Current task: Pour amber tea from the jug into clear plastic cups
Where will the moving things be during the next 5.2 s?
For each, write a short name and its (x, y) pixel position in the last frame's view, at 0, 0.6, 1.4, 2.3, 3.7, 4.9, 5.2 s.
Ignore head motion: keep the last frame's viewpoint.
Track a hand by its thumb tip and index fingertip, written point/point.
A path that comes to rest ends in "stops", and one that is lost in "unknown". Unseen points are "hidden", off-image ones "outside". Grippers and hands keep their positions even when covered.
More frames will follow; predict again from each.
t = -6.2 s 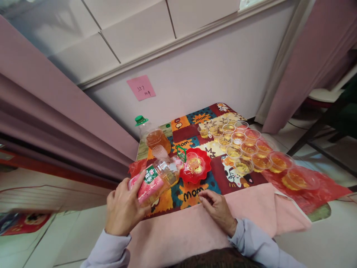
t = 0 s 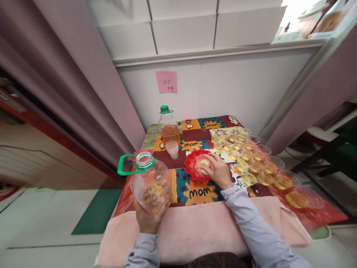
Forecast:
open plastic tea jug with pink label and green handle: (151, 186) (164, 175) (170, 173) (172, 171) stops
left hand: (161, 198)/(137, 189) (165, 191)/(145, 173) (159, 192)/(157, 163) (160, 189)/(161, 160) stops

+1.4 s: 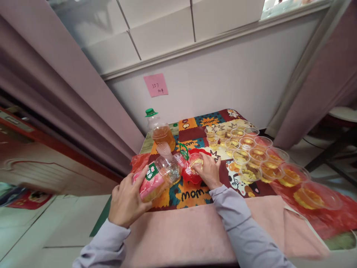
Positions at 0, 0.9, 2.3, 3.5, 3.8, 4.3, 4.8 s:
open plastic tea jug with pink label and green handle: (158, 177) (159, 175) (159, 172) (159, 174) (158, 174) (156, 171) (147, 173)
left hand: (147, 196)/(145, 168) (145, 195)/(147, 164) (145, 191)/(148, 161) (146, 193)/(147, 163) (146, 193)/(146, 163) (154, 189)/(135, 169) (155, 188)/(127, 182)
right hand: (194, 164)/(198, 153) (194, 164)/(197, 154) (193, 163)/(196, 154) (194, 163)/(196, 154) (194, 164)/(197, 154) (195, 160)/(204, 149) (207, 156)/(208, 155)

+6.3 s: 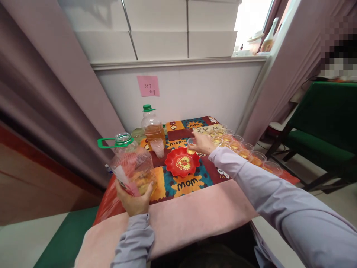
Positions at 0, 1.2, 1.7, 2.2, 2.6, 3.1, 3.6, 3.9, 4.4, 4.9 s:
open plastic tea jug with pink label and green handle: (133, 168) (132, 168) (132, 168) (133, 169) (136, 169) (135, 170) (134, 168) (137, 164) (145, 172) (148, 175)
clear plastic cup: (192, 146) (206, 141) (202, 138) stops
clear plastic cup: hidden hidden hidden (157, 147) (156, 148) (156, 140) (184, 159) stops
left hand: (152, 181)/(116, 177) (152, 181)/(117, 177) (151, 181)/(117, 177) (150, 183)/(116, 181) (150, 184)/(117, 181) (150, 184)/(117, 181) (151, 183)/(117, 179) (149, 181)/(118, 173) (138, 194)/(129, 168) (135, 194)/(136, 165)
right hand: (190, 146)/(191, 135) (203, 146)/(206, 138) (201, 144)/(205, 137) (162, 151)/(165, 141) (159, 148)/(157, 151) (157, 142)/(158, 143) (186, 160)/(187, 159) (183, 164)/(187, 149) (181, 162)/(184, 151) (180, 162)/(184, 152)

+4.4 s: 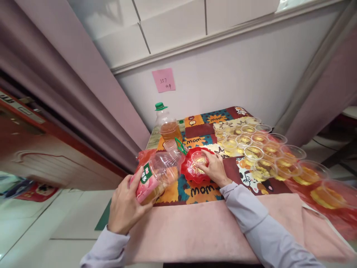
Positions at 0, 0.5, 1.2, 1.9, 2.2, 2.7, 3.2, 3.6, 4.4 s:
left hand: (150, 194)/(142, 169) (147, 195)/(148, 167) (147, 192)/(148, 164) (148, 190)/(150, 161) stops

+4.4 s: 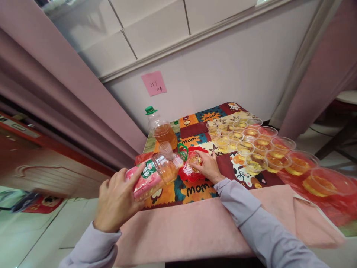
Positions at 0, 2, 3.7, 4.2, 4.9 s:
open plastic tea jug with pink label and green handle: (154, 173) (144, 169) hidden (145, 171) (147, 170)
clear plastic cup: (194, 161) (192, 161) (226, 150) (219, 146) (219, 146)
left hand: (141, 192)/(142, 165) (162, 182)/(134, 177) unknown
right hand: (190, 163)/(193, 152) (189, 165)/(189, 155) (221, 153)/(223, 139) (167, 154)/(165, 151) (168, 152)/(168, 151)

